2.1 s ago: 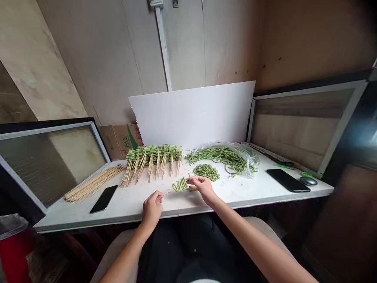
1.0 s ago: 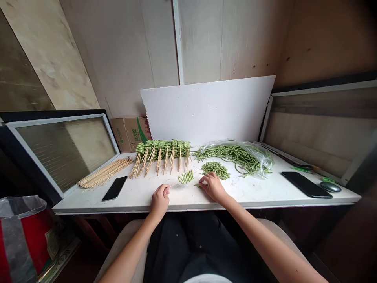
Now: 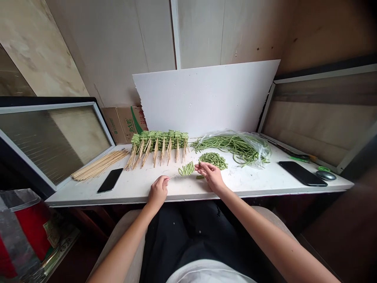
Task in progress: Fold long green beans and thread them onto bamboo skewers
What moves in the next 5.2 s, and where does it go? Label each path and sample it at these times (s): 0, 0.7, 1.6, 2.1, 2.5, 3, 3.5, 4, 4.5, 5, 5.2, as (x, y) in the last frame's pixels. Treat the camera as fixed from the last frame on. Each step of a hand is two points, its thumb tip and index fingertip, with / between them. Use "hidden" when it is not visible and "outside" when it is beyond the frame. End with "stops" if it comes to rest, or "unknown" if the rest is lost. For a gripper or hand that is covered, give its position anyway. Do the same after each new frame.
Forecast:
short green bean piece: hidden hidden hidden hidden hidden hidden (199, 177) (200, 165) stops
left hand: (166, 180)/(169, 180) (166, 181)/(170, 182) (162, 184)/(169, 183) (161, 186)/(169, 183) (161, 187)/(169, 183) (163, 183)/(169, 182) stops
right hand: (202, 164)/(199, 164) (201, 164)/(198, 165) (200, 167)/(197, 168) (200, 168)/(198, 170) (199, 169)/(197, 170) (198, 168)/(195, 169) (202, 176)/(201, 177) (201, 166)/(201, 167) (202, 165)/(199, 165) stops

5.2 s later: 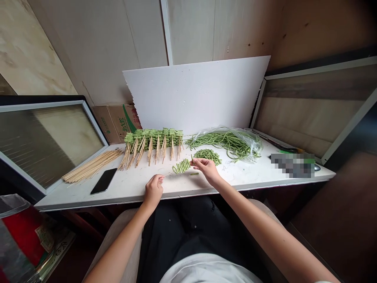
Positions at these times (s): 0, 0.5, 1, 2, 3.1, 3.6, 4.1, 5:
short green bean piece: (194, 174) (194, 174) (194, 174) (193, 162) (190, 163) (190, 162) hidden hidden
left hand: (159, 179)/(164, 180) (159, 180)/(164, 180) (159, 178)/(163, 179) (159, 178)/(164, 179) (159, 180)/(164, 180) (159, 179)/(164, 180) (168, 177)/(168, 177) (172, 179)/(173, 178)
right hand: (194, 160)/(192, 162) (191, 163)/(190, 166) (194, 173)/(195, 175) (195, 161)/(193, 164) (192, 163)/(191, 164) (192, 162)/(191, 164) (191, 162)/(191, 163) (188, 166)/(188, 166)

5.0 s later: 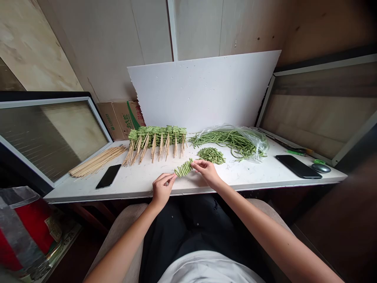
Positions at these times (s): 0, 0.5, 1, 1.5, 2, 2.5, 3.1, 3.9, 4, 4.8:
left hand: (175, 177)/(177, 175) (175, 177)/(177, 175) (175, 173)/(175, 175) (175, 174)/(175, 175) (180, 178)/(179, 179) (170, 177)/(172, 176) (169, 181)/(177, 177) stops
right hand: (192, 164)/(192, 164) (192, 164)/(192, 165) (191, 165)/(191, 164) (191, 166)/(191, 165) (196, 160)/(195, 159) (201, 153)/(200, 155) (191, 180)/(179, 178) (191, 178)/(180, 175) (190, 178)/(181, 179) (196, 176)/(186, 178)

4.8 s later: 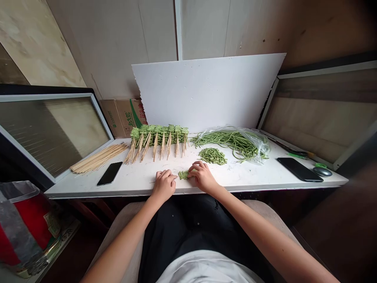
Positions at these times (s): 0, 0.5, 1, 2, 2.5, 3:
left hand: (171, 180)/(177, 178) (171, 180)/(177, 178) (171, 180)/(178, 178) (171, 180)/(178, 178) (171, 180)/(178, 178) (160, 179)/(161, 181)
right hand: (198, 176)/(188, 177) (202, 172)/(193, 171) (201, 173)/(191, 170) (200, 172)/(192, 171) (200, 176)/(195, 177) (204, 167)/(195, 161)

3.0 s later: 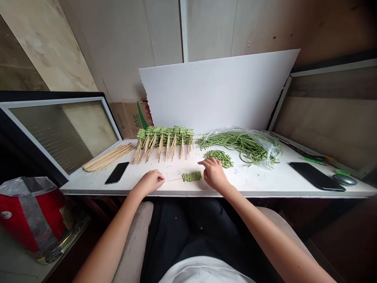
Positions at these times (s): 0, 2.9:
bamboo skewer threaded with green beans: (190, 177) (155, 131)
left hand: (163, 181)/(164, 183) (165, 142)/(162, 142)
right hand: (207, 170)/(198, 163) (215, 202)/(207, 204)

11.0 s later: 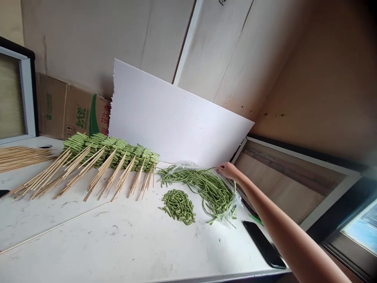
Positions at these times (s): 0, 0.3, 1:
long green bean: (207, 170) (218, 154) (188, 152)
right hand: (219, 169)/(218, 173) (233, 151)/(231, 156) (220, 158)/(208, 160)

